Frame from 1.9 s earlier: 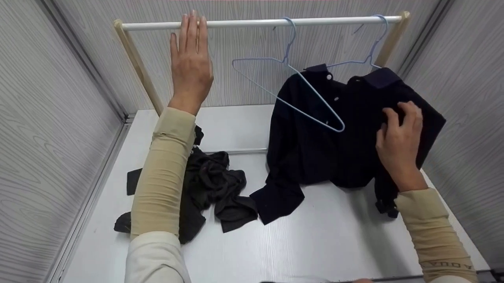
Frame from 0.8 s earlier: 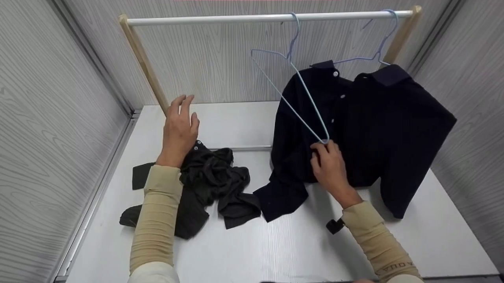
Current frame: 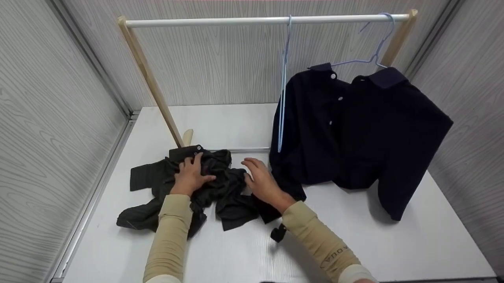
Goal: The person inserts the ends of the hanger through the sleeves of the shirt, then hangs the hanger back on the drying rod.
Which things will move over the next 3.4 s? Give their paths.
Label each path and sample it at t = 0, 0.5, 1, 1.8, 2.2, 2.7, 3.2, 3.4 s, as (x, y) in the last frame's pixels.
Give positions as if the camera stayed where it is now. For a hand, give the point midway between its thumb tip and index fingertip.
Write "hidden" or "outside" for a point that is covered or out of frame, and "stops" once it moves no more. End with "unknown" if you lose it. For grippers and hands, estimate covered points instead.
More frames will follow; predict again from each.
dark gray button-up shirt: (202, 191) (202, 190) (202, 191) (205, 190) (206, 189) (210, 190) (215, 191) (217, 192)
left hand: (204, 160) (206, 163) (202, 163) (188, 166) (189, 163) (185, 155) (191, 150) (192, 149)
right hand: (241, 163) (224, 168) (227, 166) (233, 168) (235, 174) (238, 169) (251, 167) (260, 158)

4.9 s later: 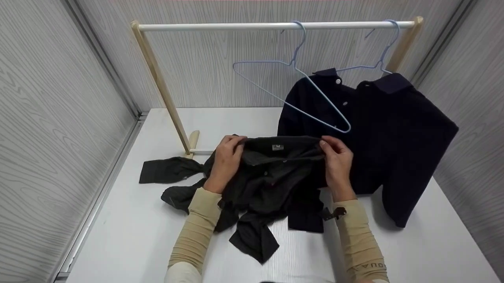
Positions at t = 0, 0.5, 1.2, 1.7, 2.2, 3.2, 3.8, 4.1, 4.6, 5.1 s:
light blue wire hanger: (292, 83) (292, 83) (294, 83) (294, 84) (294, 82) (296, 77) (302, 99) (307, 113) (309, 129) (308, 140)
left hand: (241, 136) (243, 140) (244, 143) (244, 145) (244, 147) (243, 148) (242, 147) stops
right hand: (317, 136) (316, 140) (349, 122) (331, 93) (318, 92) (325, 91) (338, 103) (344, 110) (348, 120) (347, 127)

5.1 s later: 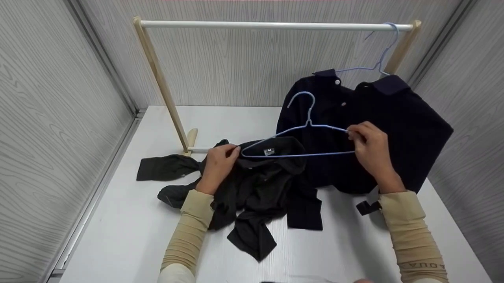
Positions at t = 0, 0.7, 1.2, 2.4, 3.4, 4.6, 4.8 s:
light blue wire hanger: (307, 139) (294, 148) (287, 149) (269, 150) (257, 144) (250, 142) (250, 139)
left hand: (237, 144) (248, 153) (248, 146) (265, 138) (253, 126) (243, 125) (243, 123)
right hand: (345, 127) (330, 137) (320, 143) (294, 148) (305, 149) (317, 138) (318, 134)

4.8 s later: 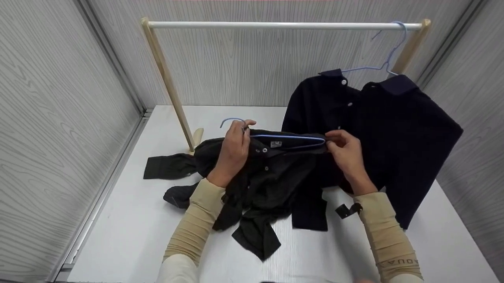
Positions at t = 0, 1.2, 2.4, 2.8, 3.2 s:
light blue wire hanger: (255, 139) (264, 141) (269, 140) (272, 139) (276, 132)
left hand: (248, 123) (260, 124) (241, 135) (232, 136) (216, 127)
right hand: (324, 135) (294, 138) (293, 139) (298, 137) (301, 131)

